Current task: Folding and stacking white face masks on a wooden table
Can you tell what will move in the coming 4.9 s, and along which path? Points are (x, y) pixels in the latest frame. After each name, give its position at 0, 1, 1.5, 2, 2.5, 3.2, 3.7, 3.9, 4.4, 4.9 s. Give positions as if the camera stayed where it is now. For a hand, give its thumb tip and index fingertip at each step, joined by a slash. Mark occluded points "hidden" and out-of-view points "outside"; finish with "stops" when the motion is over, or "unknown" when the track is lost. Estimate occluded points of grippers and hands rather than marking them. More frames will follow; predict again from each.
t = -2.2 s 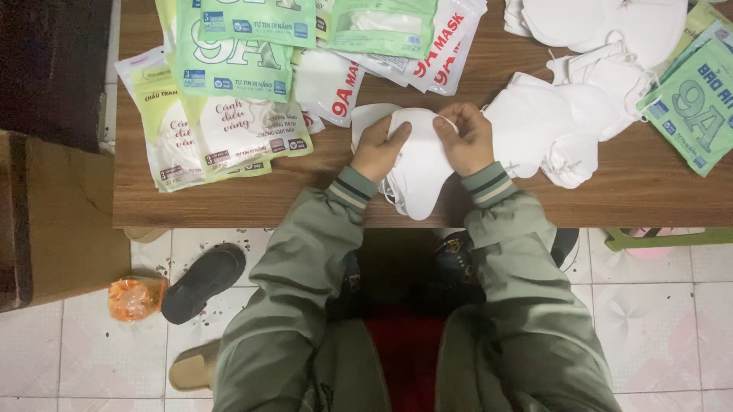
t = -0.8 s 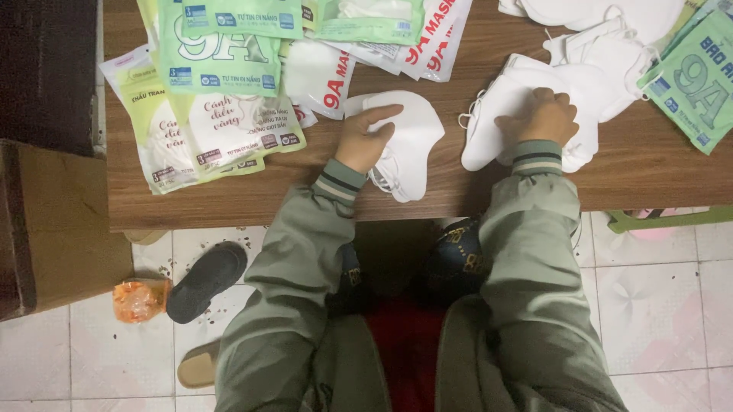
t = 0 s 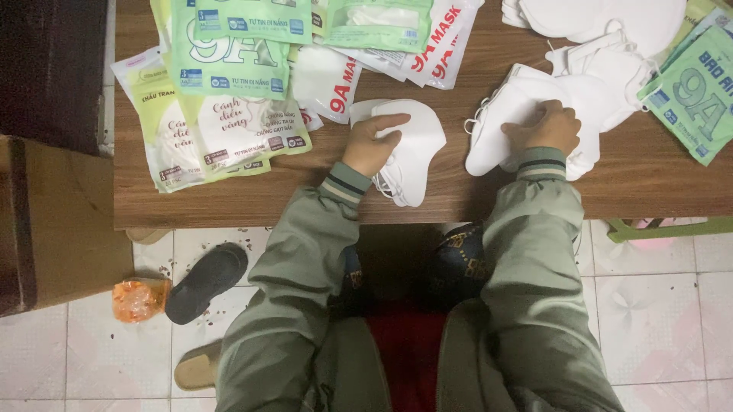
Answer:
stack of white face masks: (409, 151) (404, 151) (409, 157) (402, 150) (398, 145) (405, 140) (409, 153) (412, 155) (404, 136) (398, 132)
white face mask: (504, 121) (481, 120) (419, 154) (406, 147) (401, 143) (407, 135) hidden hidden hidden hidden
white face mask: hidden hidden (521, 121) (502, 122) (493, 131) (471, 137) (428, 150) (428, 152) (409, 128) (399, 122)
left hand: (399, 133)/(407, 118) (403, 128)/(405, 115) (406, 118)/(407, 126) (395, 119)/(387, 120) (384, 110)/(377, 109) (390, 106)/(400, 107) (406, 114)/(418, 122) (409, 119)/(417, 126) (372, 103)/(383, 110) (362, 95)/(372, 89)
right hand: (503, 128)/(543, 110) (501, 95)/(511, 91) (427, 122)/(434, 116) (504, 126)/(538, 99) (522, 123)/(528, 113) (491, 101)/(490, 96) (440, 117)/(444, 114) (436, 118)/(440, 117) (532, 98)/(553, 81) (525, 115)/(568, 85)

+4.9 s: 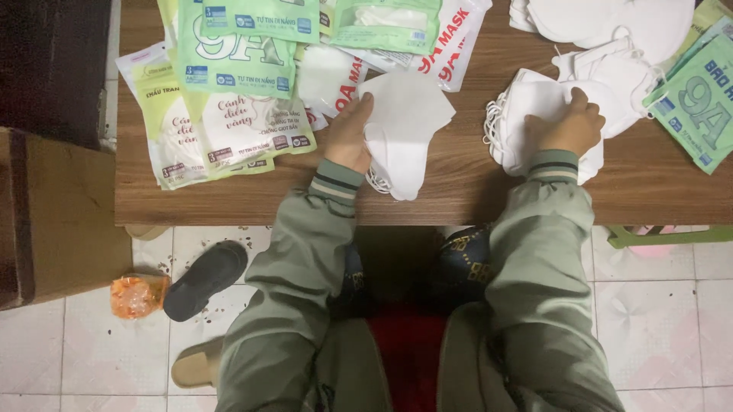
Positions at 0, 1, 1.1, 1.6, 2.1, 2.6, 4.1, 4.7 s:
stack of white face masks: (403, 134) (410, 145) (410, 145) (410, 140) (379, 125) (379, 124) (406, 138) (413, 143)
white face mask: (530, 117) (424, 136) (424, 136) (412, 133) (365, 98) (364, 96) (409, 133) (418, 139)
left hand: (368, 95)/(379, 89) (384, 107)/(397, 115) (382, 107)/(395, 116) (389, 102)/(398, 107) (339, 85)/(344, 84) (335, 84)/(343, 82) (381, 95)/(391, 99) (408, 116)/(394, 79)
right hand: (530, 119)/(574, 91) (439, 109)/(449, 106) (439, 107)/(448, 106) (453, 98)/(452, 106) (430, 125)/(432, 114) (399, 143)/(420, 113) (433, 113)/(437, 115) (431, 117)/(436, 92)

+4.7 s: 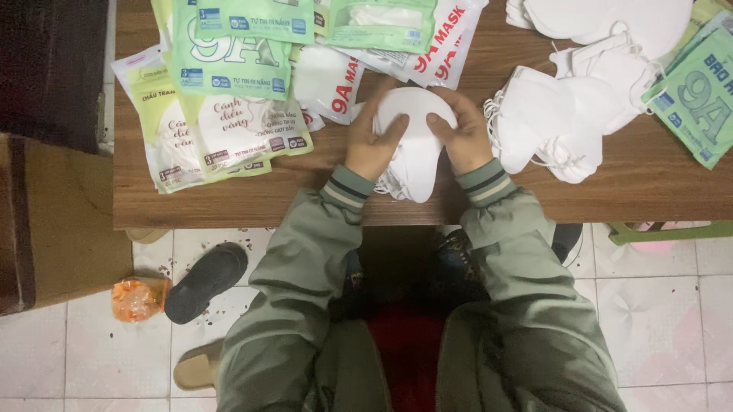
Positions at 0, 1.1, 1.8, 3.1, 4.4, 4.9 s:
white face mask: (530, 114) (528, 115) (434, 142) (414, 148) hidden hidden
white face mask: hidden hidden (537, 110) (528, 113) (420, 145) (415, 145)
left hand: (405, 115)/(391, 78) (398, 121)/(404, 107) (397, 105)/(401, 106) (395, 113)/(404, 115) (393, 102)/(402, 121) (396, 104)/(403, 116)
right hand: (428, 115)/(433, 90) (549, 113)/(564, 97) (460, 103)/(465, 97) (541, 112)/(582, 80) (441, 112)/(444, 111) (442, 107)/(445, 104)

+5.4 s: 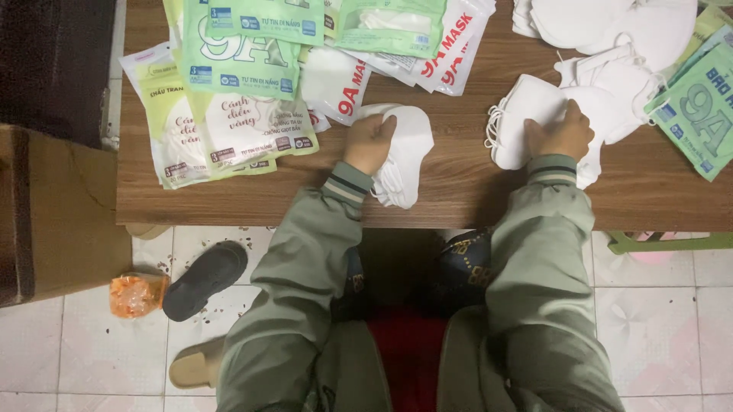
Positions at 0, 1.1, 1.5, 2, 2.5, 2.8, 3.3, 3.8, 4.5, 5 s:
stack of white face masks: (402, 154) (411, 142) (411, 142) (409, 150) (415, 151) (418, 151) (416, 145) stops
white face mask: (408, 151) (417, 133) (417, 133) hidden hidden hidden hidden hidden hidden hidden
white face mask: (528, 118) (531, 117) (532, 117) (444, 141) (429, 145) (431, 146) (423, 136) stops
left hand: (390, 118)/(392, 129) (386, 104)/(391, 125) (383, 107)/(393, 117) (395, 104)/(406, 113) (405, 107)/(413, 112) (407, 112)/(414, 113) (391, 109)/(404, 111) stops
right hand: (529, 123)/(571, 103) (533, 127)/(575, 100) (559, 102)/(573, 95) (464, 109)/(469, 108) (445, 115)/(450, 113) (444, 116)/(450, 114) (544, 110)/(579, 88) (533, 130)/(576, 101) (554, 132)/(567, 116) (546, 130)/(579, 107)

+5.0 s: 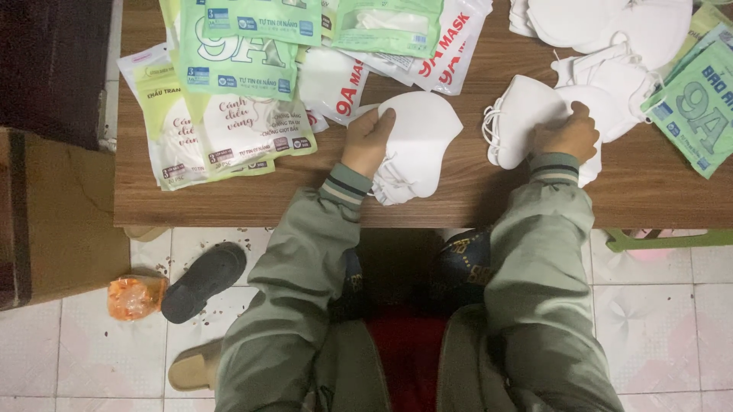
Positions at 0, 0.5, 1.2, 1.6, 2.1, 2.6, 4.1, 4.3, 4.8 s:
white face mask: (527, 118) (527, 117) (527, 118) (526, 118) (464, 127) (421, 142) (415, 141) (412, 139) hidden
white face mask: hidden hidden hidden hidden (535, 112) (535, 112) (527, 111) (501, 112) (427, 140)
right hand: (541, 130)/(574, 106) (544, 129)/(569, 111) (546, 128)/(571, 105) (551, 125)/(572, 104) (494, 104)/(497, 102) (445, 118)/(450, 117) (559, 94)/(568, 91) (529, 92)/(532, 95) (450, 111)/(454, 113)

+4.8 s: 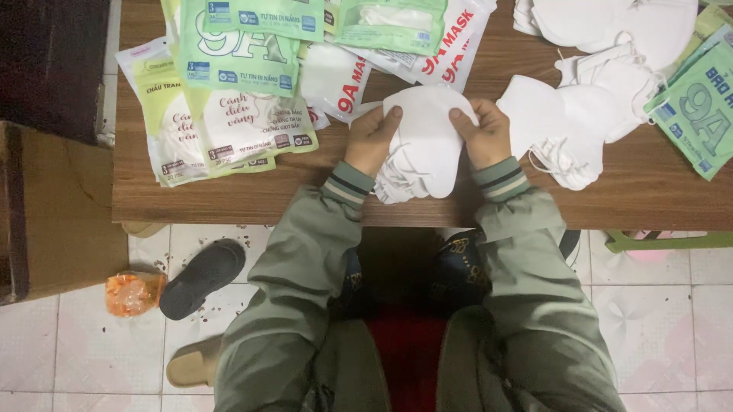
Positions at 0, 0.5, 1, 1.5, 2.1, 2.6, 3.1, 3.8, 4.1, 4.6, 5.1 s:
white face mask: (533, 112) (533, 112) (533, 112) (525, 117) (530, 104) (450, 134) (428, 143) (426, 142) (429, 142) (415, 134) (470, 118)
left hand: (399, 103)/(405, 107) (403, 107)/(408, 112) (397, 101)/(405, 111) (399, 103)/(405, 109) (398, 104)/(403, 109) (397, 103)/(403, 110) (400, 102)/(407, 108) (398, 104)/(408, 106) (397, 103)/(413, 106) (385, 105)/(387, 107) (378, 102)/(386, 118)
right hand: (454, 108)/(458, 110) (470, 99)/(469, 99) (522, 125)/(568, 98) (531, 125)/(564, 92) (565, 90)/(573, 87) (476, 104)/(478, 108) (453, 111)/(456, 111) (447, 110)/(451, 102) (444, 108)/(446, 103) (438, 121)/(447, 112) (499, 97)/(503, 98)

